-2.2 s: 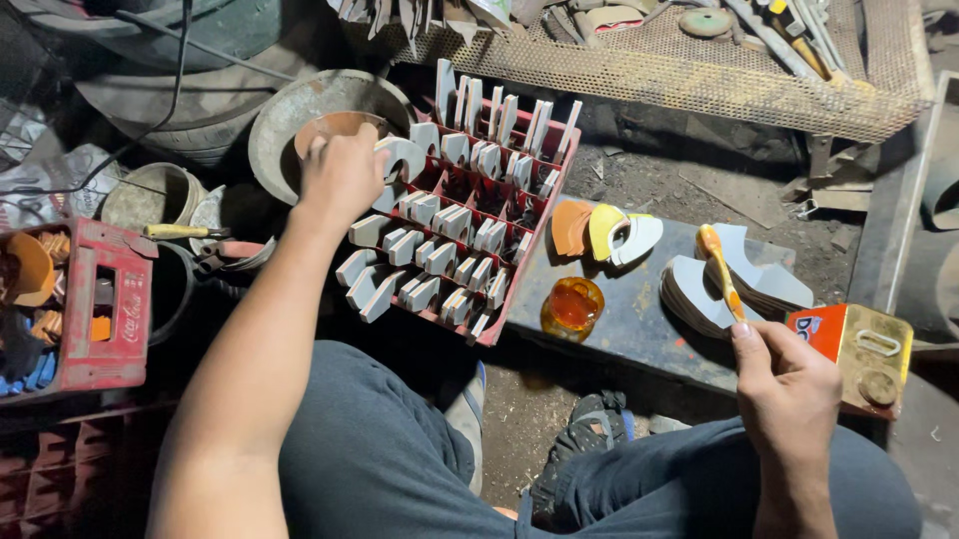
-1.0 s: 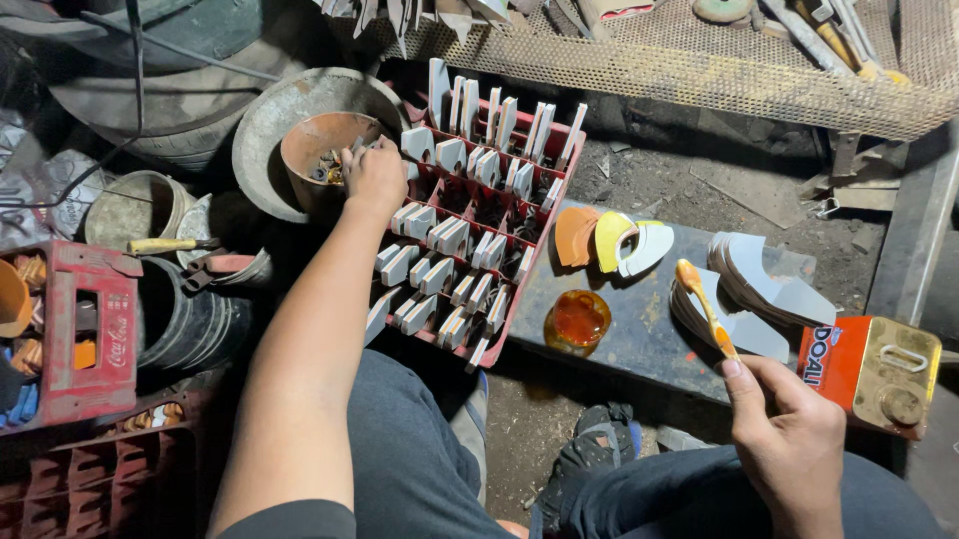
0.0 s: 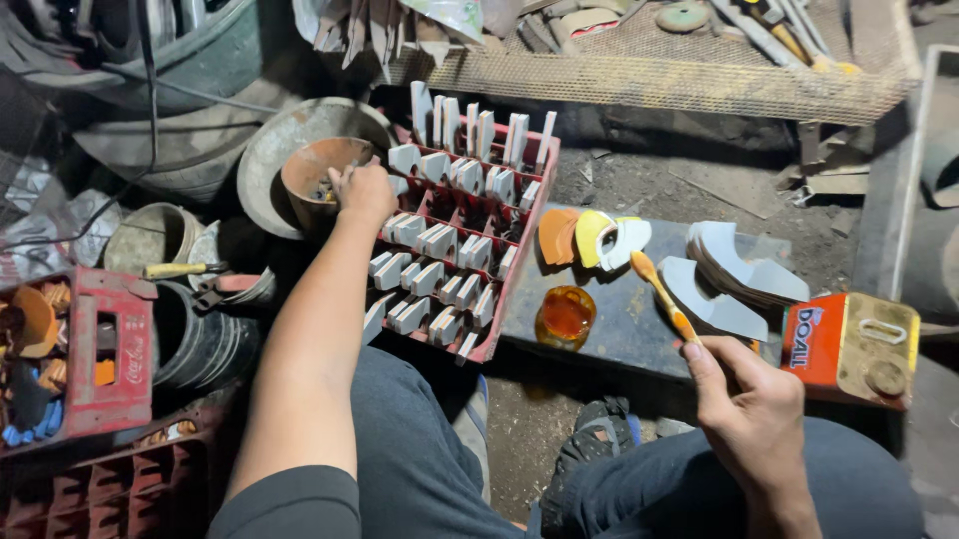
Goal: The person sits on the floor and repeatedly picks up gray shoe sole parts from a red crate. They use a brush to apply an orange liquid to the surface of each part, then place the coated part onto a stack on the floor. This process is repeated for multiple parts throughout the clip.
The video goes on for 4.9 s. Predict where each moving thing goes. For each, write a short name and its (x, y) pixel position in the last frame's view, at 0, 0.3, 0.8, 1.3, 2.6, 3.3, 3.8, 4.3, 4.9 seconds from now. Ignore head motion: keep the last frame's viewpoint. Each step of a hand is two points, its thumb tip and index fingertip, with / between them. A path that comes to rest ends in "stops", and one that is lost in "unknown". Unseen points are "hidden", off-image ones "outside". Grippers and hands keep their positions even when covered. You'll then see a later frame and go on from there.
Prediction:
orange and white toothbrush: (668, 302) (856, 262) outside outside (536, 255) (561, 244) (550, 256) (589, 200) (538, 246)
curved gray shoe part: (396, 186) (347, 140) stops
curved gray shoe part: (704, 305) (704, 305) (679, 286) (695, 291) (396, 239) (431, 241) (411, 240) (442, 228) (457, 224)
left hand: (387, 193)/(381, 179) (380, 150)/(351, 139) (675, 278)/(636, 305) (680, 275)/(661, 298) (399, 263)/(445, 257) (423, 260)/(474, 256) (396, 257)/(462, 259) (450, 266)/(485, 270) (463, 264)/(476, 279)
right hand: (694, 349)/(692, 342) (852, 338)/(816, 352) outside/(898, 375) outside/(921, 370) (546, 280)/(557, 286) (566, 273)/(570, 292) (560, 278)/(567, 291) (616, 258)/(613, 242) (565, 286)/(566, 273)

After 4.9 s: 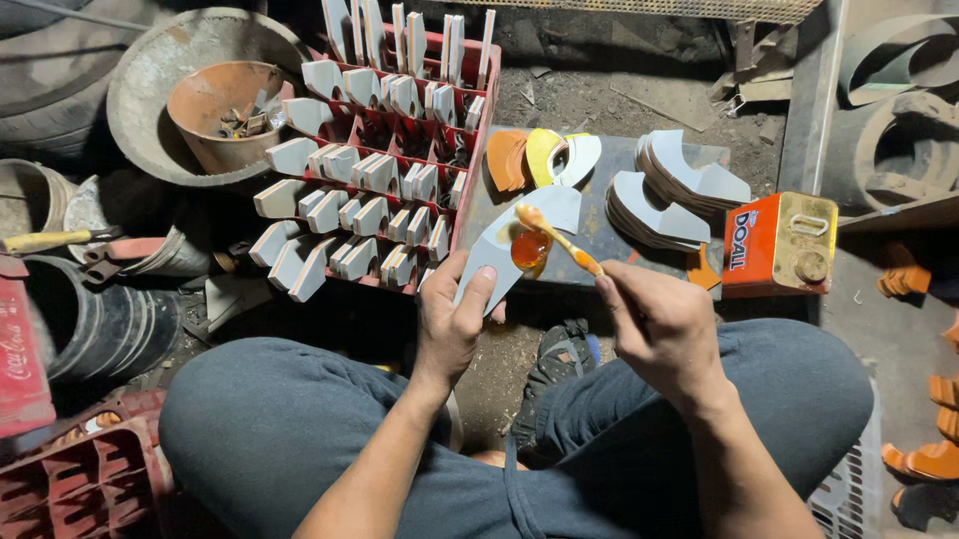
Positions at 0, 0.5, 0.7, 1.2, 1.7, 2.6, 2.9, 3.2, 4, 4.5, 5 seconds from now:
orange and white toothbrush: (566, 246) (534, 275) (560, 248) (525, 258) (554, 216) (541, 217) (536, 230) (575, 215) (558, 227) (583, 216) (615, 201)
curved gray shoe part: (498, 240) (490, 231) (491, 233) (490, 219) (480, 215) (477, 208) (481, 212) (480, 209) (501, 223) (506, 228) (514, 228)
left hand: (488, 270)/(500, 283) (476, 273)/(490, 282) (478, 273)/(490, 282) (476, 265)/(484, 275) (473, 254)/(483, 264) (469, 252)/(488, 249) (474, 259)/(490, 260) (471, 259)/(486, 265) (496, 270)/(511, 270) (501, 276)/(511, 279) (506, 276)/(512, 281)
right hand: (600, 285)/(600, 271) (580, 297)/(581, 286) (591, 288)/(588, 274) (569, 283)/(566, 272) (574, 265)/(571, 254) (570, 260)/(569, 250) (570, 265)/(569, 252) (598, 262)/(596, 249) (588, 266)/(584, 253) (601, 257)/(600, 247) (623, 251)/(622, 240)

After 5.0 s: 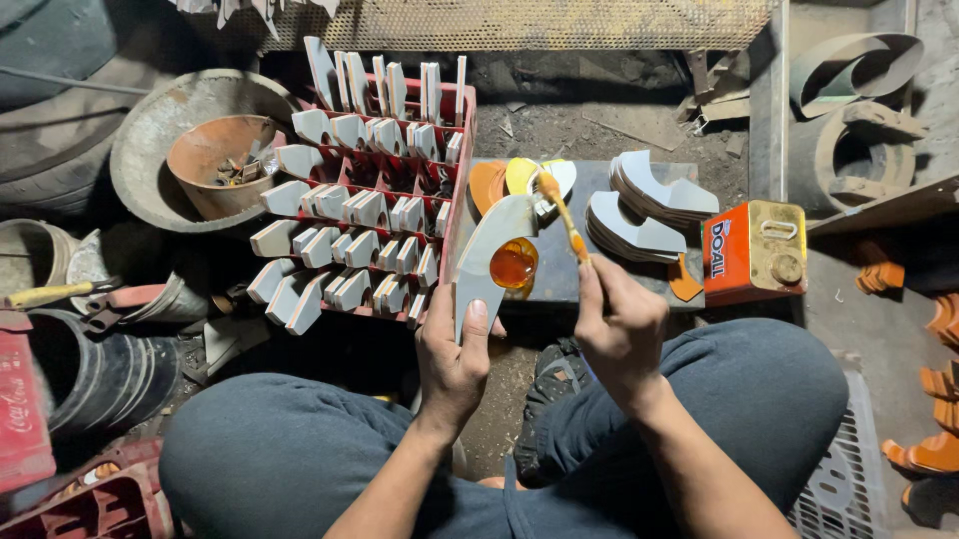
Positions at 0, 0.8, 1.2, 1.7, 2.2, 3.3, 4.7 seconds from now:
orange and white toothbrush: (569, 225) (539, 250) (646, 199) (580, 238) (535, 240) (550, 231) (574, 270)
curved gray shoe part: (479, 255) (470, 249) (469, 207) (527, 179) (508, 188) (496, 213) (510, 259)
left hand: (475, 299)/(483, 303) (464, 293)/(481, 302) (454, 266)/(471, 260) (473, 245)/(468, 165) (446, 254)/(447, 181) (450, 267)/(442, 206) (440, 304)/(453, 235)
right hand: (581, 269)/(579, 259) (568, 282)/(566, 277) (661, 247)/(663, 235) (609, 279)/(611, 266) (571, 270)/(568, 257) (580, 267)/(579, 252) (621, 292)/(618, 276)

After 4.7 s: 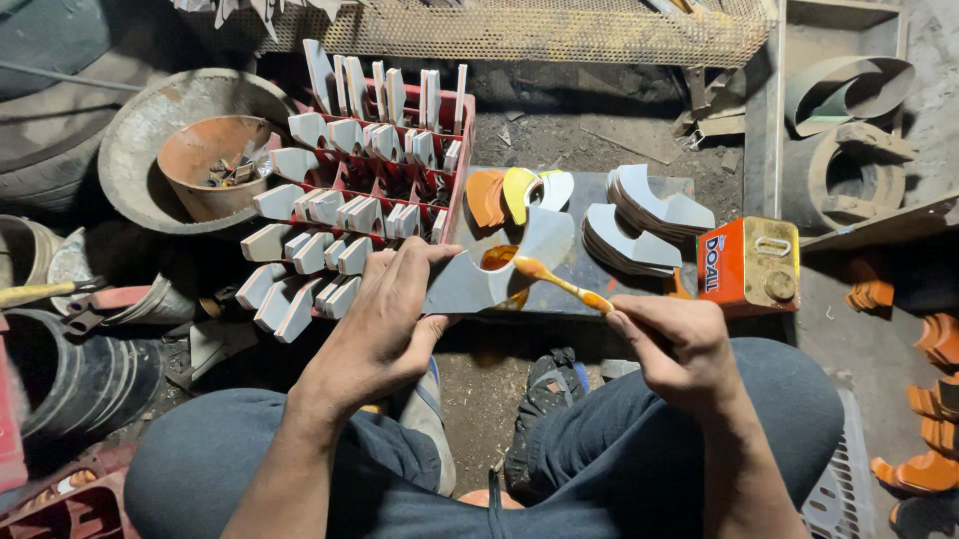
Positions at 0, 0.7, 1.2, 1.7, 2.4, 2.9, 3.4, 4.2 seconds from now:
orange and white toothbrush: (572, 289) (614, 251) (594, 275) (588, 254) (567, 278) (588, 258) (613, 254) (646, 234)
curved gray shoe part: (509, 277) (528, 283) (521, 283) (532, 294) (514, 282) (513, 275) (508, 269) (465, 217)
left hand: (437, 322)/(451, 252) (445, 329)/(463, 257) (442, 324)/(462, 253) (457, 336)/(476, 265) (446, 321)/(456, 257) (446, 324)/(456, 255) (446, 319)/(447, 248) (452, 270)/(438, 281)
right hand: (620, 313)/(617, 297) (647, 291)/(640, 277) (631, 305)/(626, 290) (621, 289)/(620, 274) (611, 307)/(607, 293) (620, 297)/(617, 283) (637, 294)/(627, 278) (669, 278)/(662, 266)

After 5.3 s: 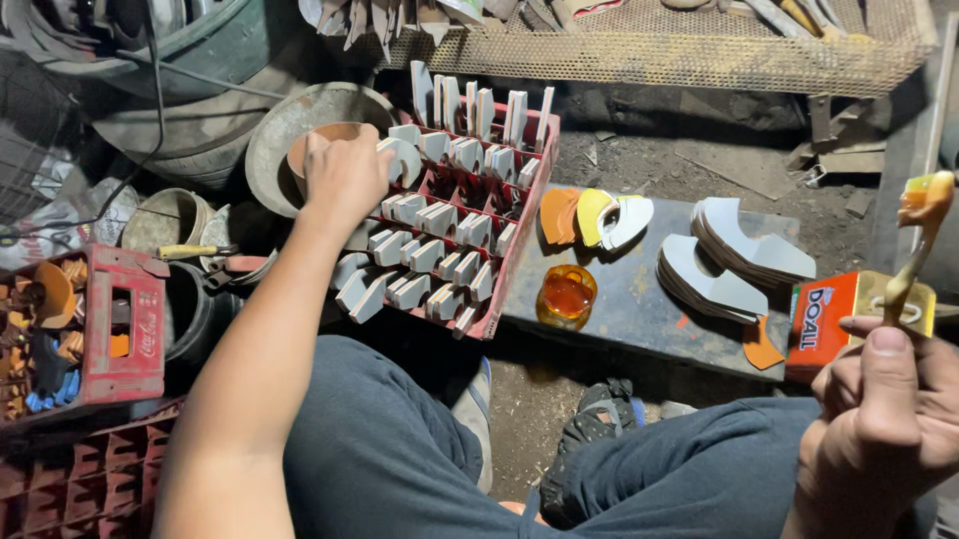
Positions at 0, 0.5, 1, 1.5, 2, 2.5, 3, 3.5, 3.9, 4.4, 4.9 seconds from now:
orange and white toothbrush: (910, 269) (836, 257) (810, 259) (795, 252) (750, 226) (734, 218) (744, 228) (746, 240) (749, 242) (739, 232) outside
curved gray shoe part: (399, 156) (402, 166) (408, 172) (408, 169) (397, 123) (415, 127) (413, 138) (413, 138) (412, 136) (407, 135) (403, 139)
left hand: (390, 154)/(368, 148) (402, 163)/(385, 153) (413, 174)/(388, 157) (400, 171)/(384, 167) (365, 132)/(368, 133) (393, 123)/(389, 124) (403, 130)/(391, 128) (400, 125)/(398, 130) (392, 120)/(394, 126) (384, 128)/(392, 121) (523, 146)/(524, 141)
right hand: (894, 332)/(851, 327) (830, 320)/(812, 317) (810, 322)/(792, 316) (794, 313)/(775, 310) (748, 277)/(735, 277) (734, 268)/(730, 275) (744, 287)/(745, 287) (750, 297)/(748, 293) (756, 299)/(754, 294) (747, 288)/(742, 280) outside/(952, 350)

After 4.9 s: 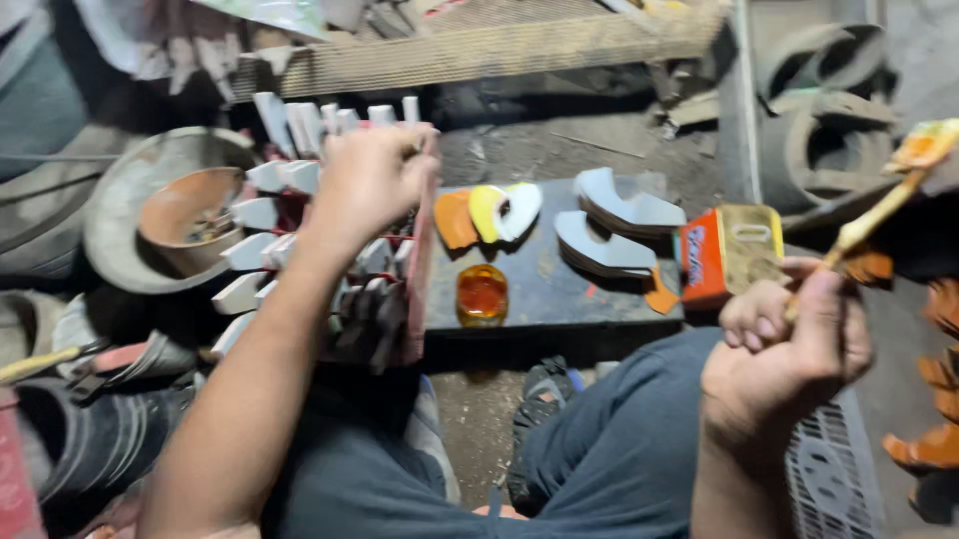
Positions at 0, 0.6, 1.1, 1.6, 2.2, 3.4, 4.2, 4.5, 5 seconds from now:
orange and white toothbrush: (865, 225) (868, 234) (859, 251) (809, 259) (776, 248) (469, 307) (494, 271) (469, 313) (478, 286)
curved gray shoe part: (602, 249) (614, 249) (610, 274) (564, 312) (555, 291) (370, 290) (356, 295) stops
left hand: (421, 172)/(421, 166) (637, 279)/(608, 257) (632, 308)/(609, 272) (579, 347)/(568, 311) (528, 391)/(549, 298) (300, 335)/(356, 320) (338, 353)/(372, 335) (337, 356)/(358, 335) (326, 352)/(357, 339)
right hand: (844, 276)/(783, 279) (857, 297)/(808, 294) (844, 316)/(802, 311) (799, 328)/(773, 321) (768, 316)/(749, 315) (485, 321)/(494, 325) (515, 321)/(519, 324) (478, 326)/(491, 338) (496, 322)/(503, 333)

